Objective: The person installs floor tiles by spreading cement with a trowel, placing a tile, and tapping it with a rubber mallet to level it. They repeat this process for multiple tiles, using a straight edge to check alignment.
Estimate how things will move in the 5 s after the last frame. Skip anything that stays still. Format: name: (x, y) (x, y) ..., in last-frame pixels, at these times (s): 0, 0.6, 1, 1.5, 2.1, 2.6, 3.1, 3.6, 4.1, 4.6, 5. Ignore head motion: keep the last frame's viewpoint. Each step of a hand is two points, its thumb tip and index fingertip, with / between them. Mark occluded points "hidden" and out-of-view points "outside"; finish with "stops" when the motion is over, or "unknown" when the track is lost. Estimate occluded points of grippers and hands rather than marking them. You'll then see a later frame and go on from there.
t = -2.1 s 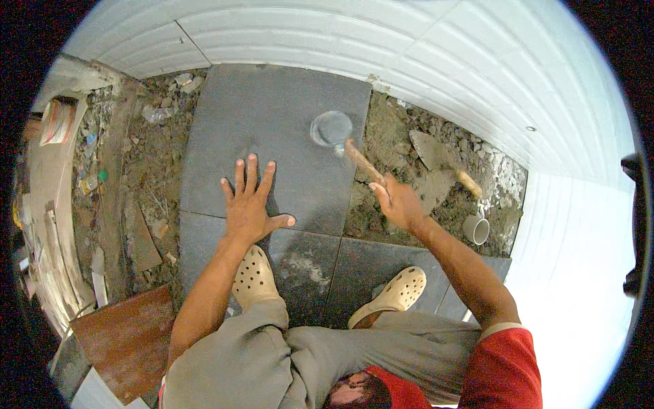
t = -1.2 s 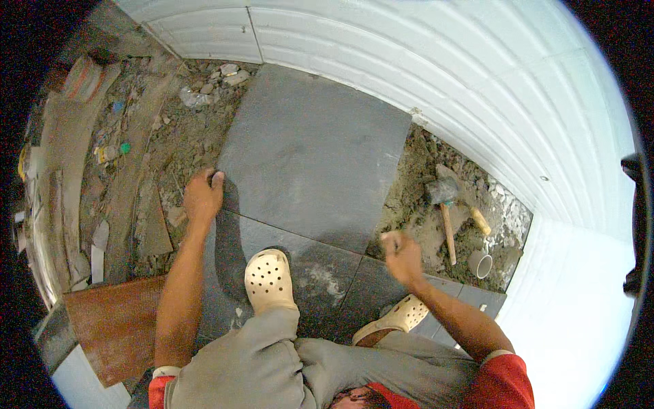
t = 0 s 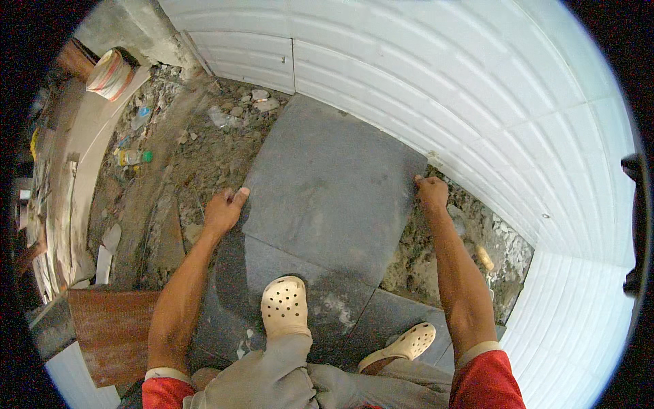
gray floor tile with terracotta back: (329, 189) (327, 187) (337, 174) (341, 66) (222, 218) (234, 221) (240, 232) stops
left hand: (247, 190)/(233, 201) (239, 178)/(230, 209) (213, 213)/(213, 234) (182, 148)/(196, 154) (172, 205)/(204, 183) (193, 297)/(212, 280) (192, 273)/(208, 256) (186, 279)/(200, 267) (197, 288)/(205, 286) (192, 286)/(201, 286) (188, 283)/(199, 291)
right hand: (416, 177)/(421, 184) (415, 176)/(418, 195) (470, 181)/(451, 177) (574, 157)/(557, 121) (282, 291)/(261, 288) (295, 290)/(278, 289) (297, 301)/(281, 299) (285, 308)/(273, 305) (262, 311)/(257, 302) (314, 233)/(335, 206) (303, 234)/(322, 208)

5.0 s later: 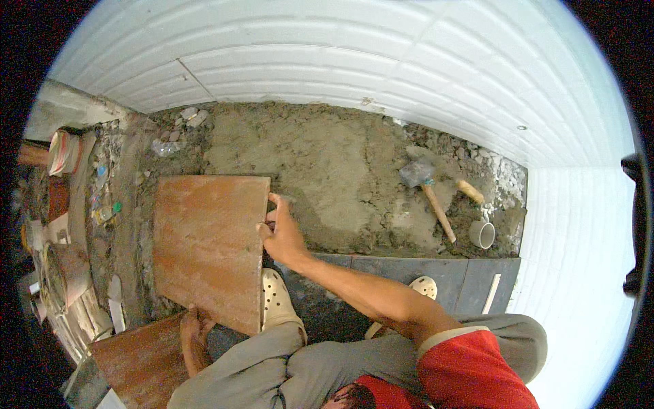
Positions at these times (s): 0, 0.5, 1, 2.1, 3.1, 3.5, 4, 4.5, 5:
pointed trowel with wooden handle: (451, 176) (451, 176) (451, 176) (333, 115) (53, 279) (46, 284) (34, 258) (167, 110) (324, 109)
left hand: (189, 304)/(201, 308) (209, 300)/(214, 307) (181, 309)/(179, 312) (150, 268)/(142, 270) (148, 260)/(137, 267) (148, 262)/(138, 269) (150, 266)/(142, 271) (144, 270)/(135, 275) unknown
right hand: (262, 225)/(273, 195) (275, 216)/(282, 196) (445, 186)/(447, 175) (403, 146)/(398, 106) (61, 278)/(63, 274) (47, 277)/(50, 274) (35, 242)/(44, 236) (273, 95)/(283, 78) (382, 142)/(356, 119)

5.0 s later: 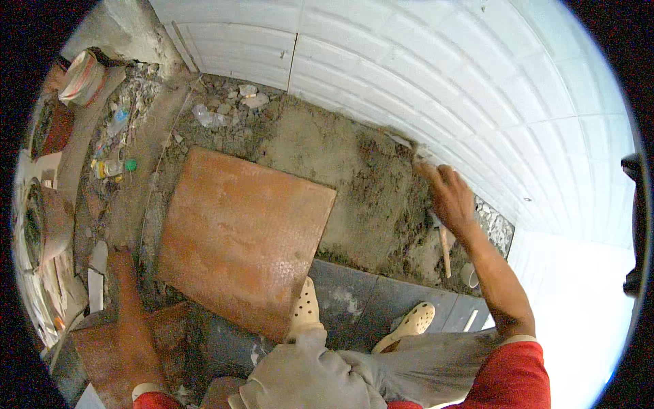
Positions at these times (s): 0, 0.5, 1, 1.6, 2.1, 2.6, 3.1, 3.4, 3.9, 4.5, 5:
pointed trowel with wooden handle: (411, 149) (400, 151) (425, 172) (421, 156) (439, 179) (424, 194) (399, 185) (373, 176) (347, 125) (356, 110) (346, 115)
right hand: (433, 187)/(422, 163) (426, 174)/(424, 162) (455, 185)/(448, 183) (448, 156)/(443, 164) (464, 200)/(463, 188) (442, 239)/(449, 215) (401, 225)/(414, 207) (377, 214)/(387, 197) (375, 177)/(371, 150) (392, 157)/(384, 133) (382, 126)/(379, 128)

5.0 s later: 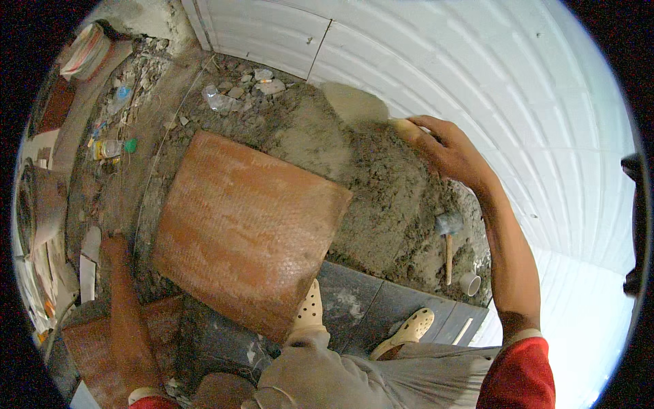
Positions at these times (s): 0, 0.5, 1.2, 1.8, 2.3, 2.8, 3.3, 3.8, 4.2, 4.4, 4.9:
pointed trowel with wooden handle: (373, 113) (380, 125) (370, 112) (430, 160) (369, 148) (427, 200) (450, 205) (520, 189) (529, 227) (473, 219) (463, 224)
left hand: (119, 228)/(107, 229) (118, 228)/(111, 232) (118, 229)/(110, 235) (117, 232)/(109, 237) (115, 229)/(107, 234) (113, 229)/(106, 233) (107, 224)/(100, 227) (108, 230)/(102, 226) (274, 359)/(277, 359) (268, 343)/(275, 347) (269, 334)/(278, 337)
right hand: (411, 131)/(405, 131) (424, 142)/(415, 135) (406, 110)/(410, 124) (467, 179)/(457, 174) (384, 193)/(392, 171) (433, 239)/(442, 225) (470, 225)/(463, 229) (513, 256)/(528, 244) (517, 252)/(521, 243) (502, 254)/(504, 243) (491, 257)/(495, 244)

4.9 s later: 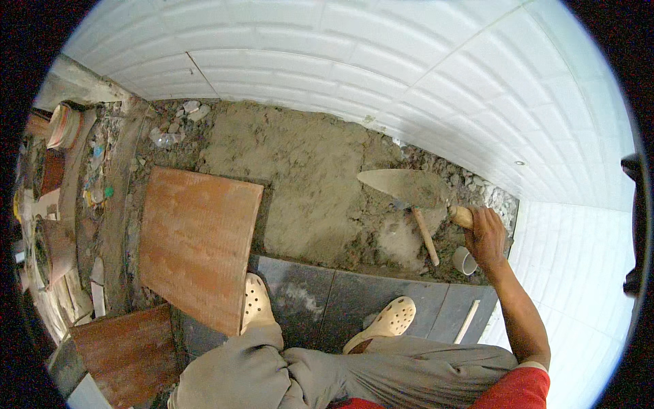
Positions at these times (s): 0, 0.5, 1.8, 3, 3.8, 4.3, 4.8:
pointed trowel with wooden handle: (424, 193) (425, 200) (269, 209) (172, 250) (167, 269) (178, 293) (171, 321)
cement-coated orange bucket with white handle: hidden hidden (179, 398) (117, 321) (122, 324) (128, 333) (125, 332)
left hand: (235, 332)/(249, 336) (224, 335)/(241, 336) outside (103, 356)/(90, 361) (108, 368)/(100, 375) (117, 384)/(100, 383) (114, 393)/(95, 390)
right hand: (471, 225)/(471, 208) (456, 256)/(461, 237) (325, 240)/(314, 213) (220, 298)/(210, 276) (218, 315)/(208, 291) (199, 325)/(209, 313) (212, 354)/(218, 334)

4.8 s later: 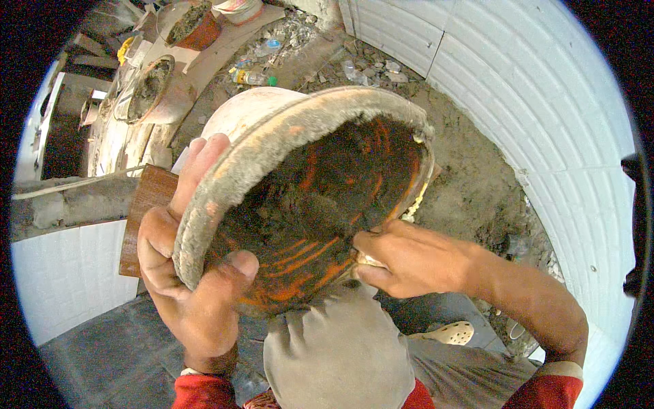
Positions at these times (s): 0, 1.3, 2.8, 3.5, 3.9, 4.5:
pointed trowel with wooden handle: (329, 221) (386, 174) (380, 174) (392, 168) (384, 189) (367, 153)
cement-coated orange bucket with white handle: (301, 196) (219, 269) (229, 327) (222, 319) stops
left hand: (246, 253)/(195, 234) (161, 302)/(152, 275) (183, 328)/(193, 320) (304, 246)/(295, 241) (328, 253)/(321, 250) (326, 252)/(319, 250)
right hand: (359, 274)/(371, 259) (420, 221)/(421, 195) (411, 185)/(415, 180) (416, 183)/(427, 188) (420, 184)/(421, 174) (386, 160)/(401, 162)

